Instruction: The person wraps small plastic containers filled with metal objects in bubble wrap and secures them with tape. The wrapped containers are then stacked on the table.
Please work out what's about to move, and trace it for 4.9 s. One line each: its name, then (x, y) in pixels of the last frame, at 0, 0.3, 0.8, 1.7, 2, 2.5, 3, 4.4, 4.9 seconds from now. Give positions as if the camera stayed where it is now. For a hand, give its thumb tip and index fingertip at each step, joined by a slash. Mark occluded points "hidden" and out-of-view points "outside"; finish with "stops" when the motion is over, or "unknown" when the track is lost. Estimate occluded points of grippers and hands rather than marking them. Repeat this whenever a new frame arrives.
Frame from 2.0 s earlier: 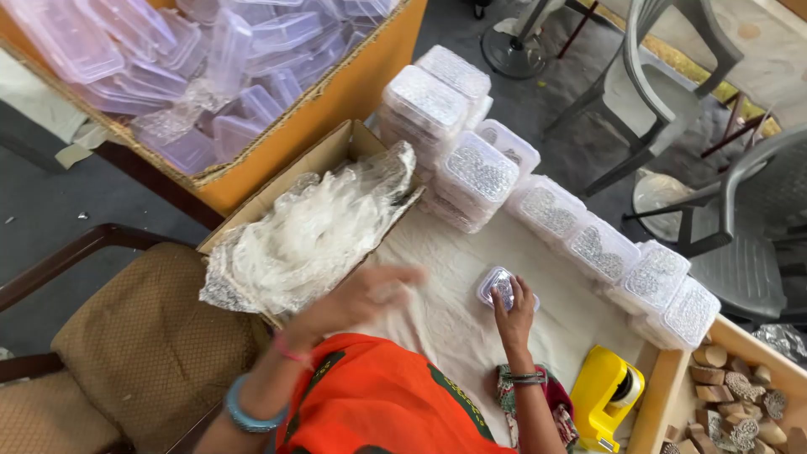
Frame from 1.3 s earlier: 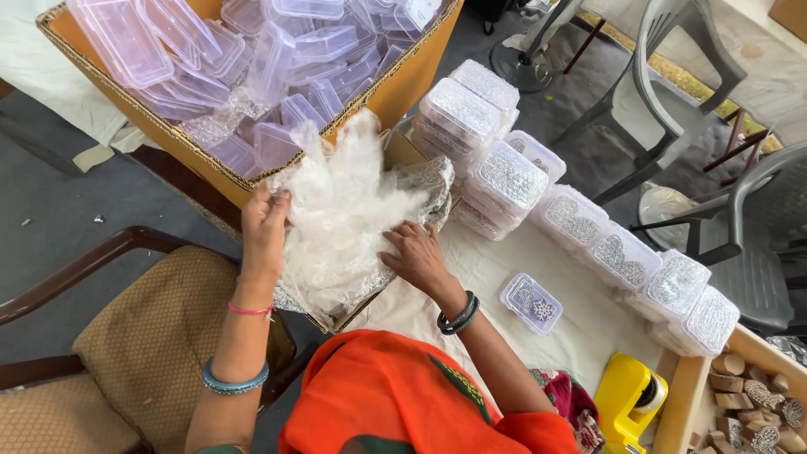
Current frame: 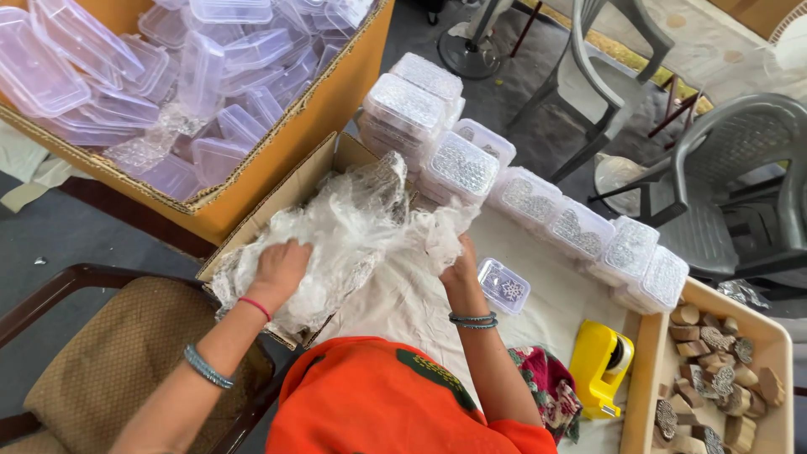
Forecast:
bubble wrap sheet: (439, 233) (444, 249) (510, 330) (455, 342) (448, 340) (470, 338) (477, 321) (494, 332) (495, 338)
bunch of crumpled bubble wrap: (325, 246) (320, 245) (276, 257) (262, 260) stops
left hand: (306, 243)/(295, 248) (295, 249)/(296, 252) (338, 241)/(336, 217) (464, 321)/(468, 321) (411, 292)/(414, 283) (464, 358)/(457, 348) (461, 266)/(460, 274) (492, 281)/(506, 274) (516, 325)/(519, 300)
right hand: (448, 229)/(439, 218) (483, 244)/(475, 229) (521, 308)/(516, 289) (454, 352)/(489, 319) (506, 350)/(503, 338) (506, 339)/(494, 328) (524, 351)/(525, 342) (537, 311)/(532, 295) (528, 314)/(528, 309)

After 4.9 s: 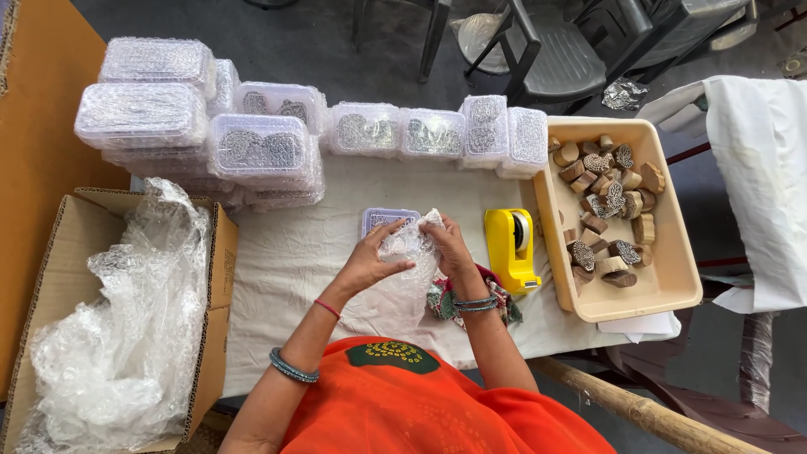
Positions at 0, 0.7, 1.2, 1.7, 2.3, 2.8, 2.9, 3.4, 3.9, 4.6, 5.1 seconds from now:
bubble wrap sheet: (401, 267) (387, 268) (375, 277) (377, 273) (381, 274) (393, 267) (394, 267) (414, 266) (422, 272) (394, 270) (386, 281)
left hand: (408, 249)/(403, 221) (341, 211)/(339, 227) (367, 236)/(363, 206) (375, 243)/(376, 246) (389, 247)/(388, 235) (351, 251)/(351, 251) (348, 242)/(349, 244) (377, 259)/(365, 255) (412, 299)/(406, 259) (380, 248)/(381, 239) (367, 244)/(371, 245)
right hand: (424, 224)/(424, 218) (437, 237)/(440, 232) (435, 243)/(439, 213) (399, 232)/(400, 236) (403, 230)/(404, 222) (460, 212)/(461, 214) (467, 214)/(468, 218) (462, 209)/(459, 208) (439, 212)/(430, 212) (425, 229)/(433, 208) (402, 246)/(405, 248)

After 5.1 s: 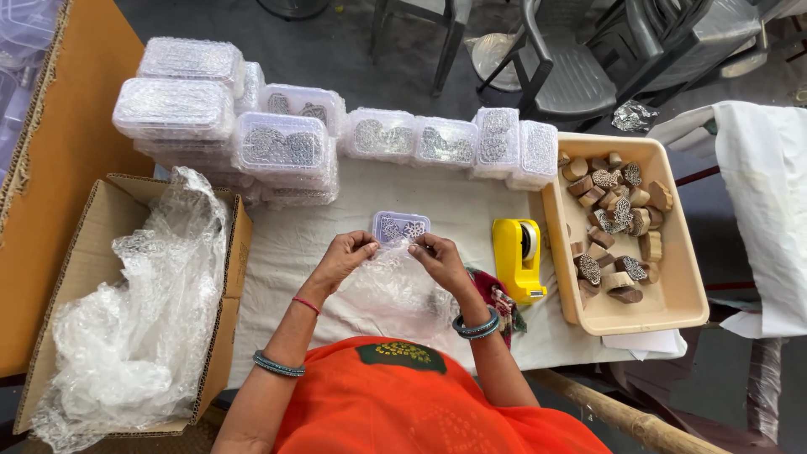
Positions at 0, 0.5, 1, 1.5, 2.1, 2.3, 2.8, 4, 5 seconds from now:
bubble wrap sheet: (393, 282) (396, 288) (396, 278) (389, 266) (396, 238) (396, 236) (395, 235) (398, 231) (385, 231)
left hand: (377, 245)/(381, 246) (386, 248)/(386, 257) (365, 223)/(369, 232) (349, 213)/(341, 218) (352, 220)/(346, 216) (348, 222)/(347, 215) (348, 223)/(339, 206) (378, 258)/(375, 212) (360, 267)/(344, 249)
right hand: (411, 248)/(413, 251) (406, 255)/(412, 255) (414, 242)/(421, 240) (443, 241)/(449, 238) (441, 220)/(454, 210) (443, 218)/(462, 204) (399, 266)/(400, 241) (413, 265)/(425, 212) (419, 274)/(427, 258)

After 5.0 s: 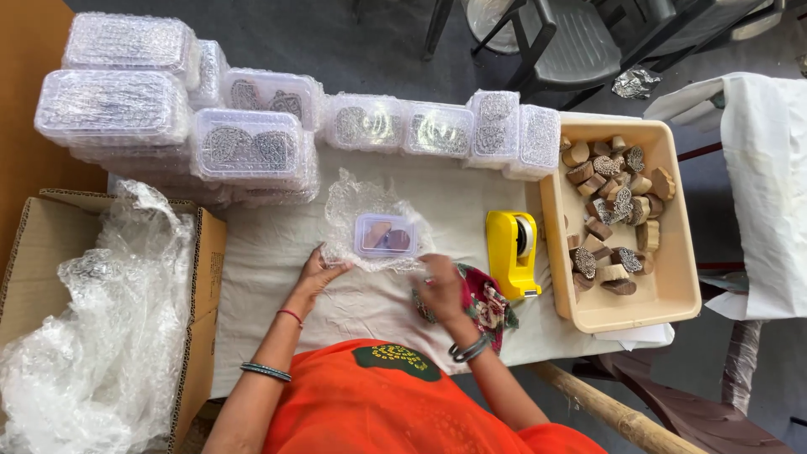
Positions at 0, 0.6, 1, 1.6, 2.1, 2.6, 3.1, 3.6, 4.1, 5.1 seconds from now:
left hand: (348, 263)/(331, 243) (324, 238)/(306, 217) (387, 277)/(392, 247) (380, 275)/(389, 241) (375, 274)/(389, 242) (376, 275)/(389, 241) (375, 276)/(387, 243) (378, 274)/(390, 240) (376, 269)/(390, 238) (376, 258)/(380, 229)
right hand: (411, 277)/(420, 260) (418, 237)/(422, 236) (414, 229)/(424, 228) (385, 204)/(379, 179) (395, 226)/(395, 217) (420, 198)/(429, 191) (392, 250)/(393, 228) (408, 223)/(406, 214) (391, 217)/(389, 211) (388, 248)/(385, 231)

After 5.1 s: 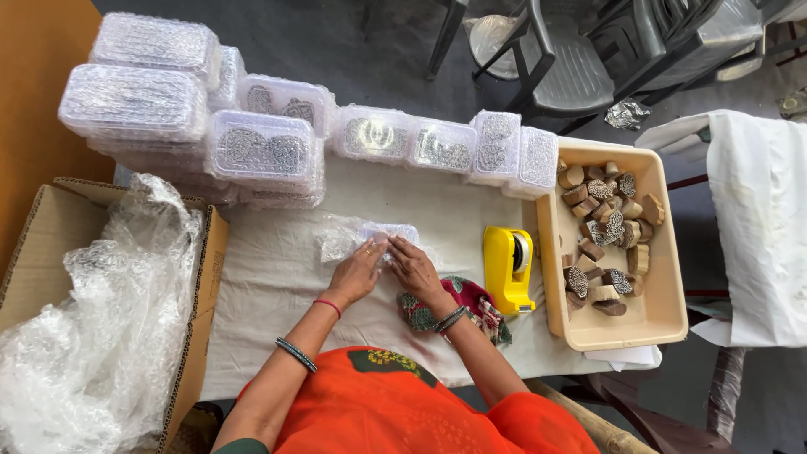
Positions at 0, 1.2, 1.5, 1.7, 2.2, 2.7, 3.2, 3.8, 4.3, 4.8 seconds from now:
right hand: (391, 261)/(389, 244) (388, 254)/(395, 249) (393, 241)/(400, 244) (389, 243)/(394, 244) (399, 266)/(396, 247) (391, 250)/(389, 242) (408, 242)/(406, 225) (396, 247)/(397, 238) (392, 243)/(394, 233) (397, 234)/(398, 229)

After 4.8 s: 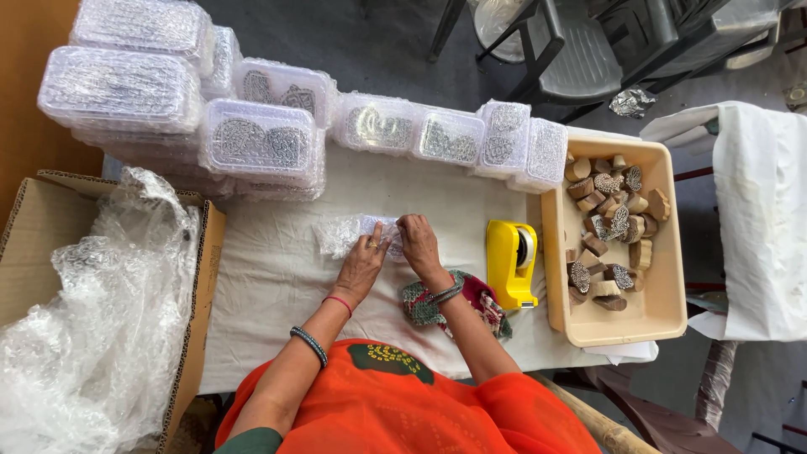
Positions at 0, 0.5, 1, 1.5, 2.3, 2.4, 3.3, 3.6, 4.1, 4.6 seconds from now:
bubble wrap sheet: (366, 235) (369, 236) (368, 236) (372, 236) (378, 237) stops
strip of clear tape: hidden hidden hidden hidden hidden hidden (519, 271) (519, 270) (516, 300) (466, 274)
right hand: (399, 228)/(400, 223) (397, 245)/(395, 236) (397, 241)/(397, 237) (393, 266)/(394, 242) (541, 290)/(540, 287) (533, 286)/(534, 281) (525, 278)/(521, 281) (525, 279)/(523, 282) (514, 301)/(512, 304) (467, 273)/(463, 275)

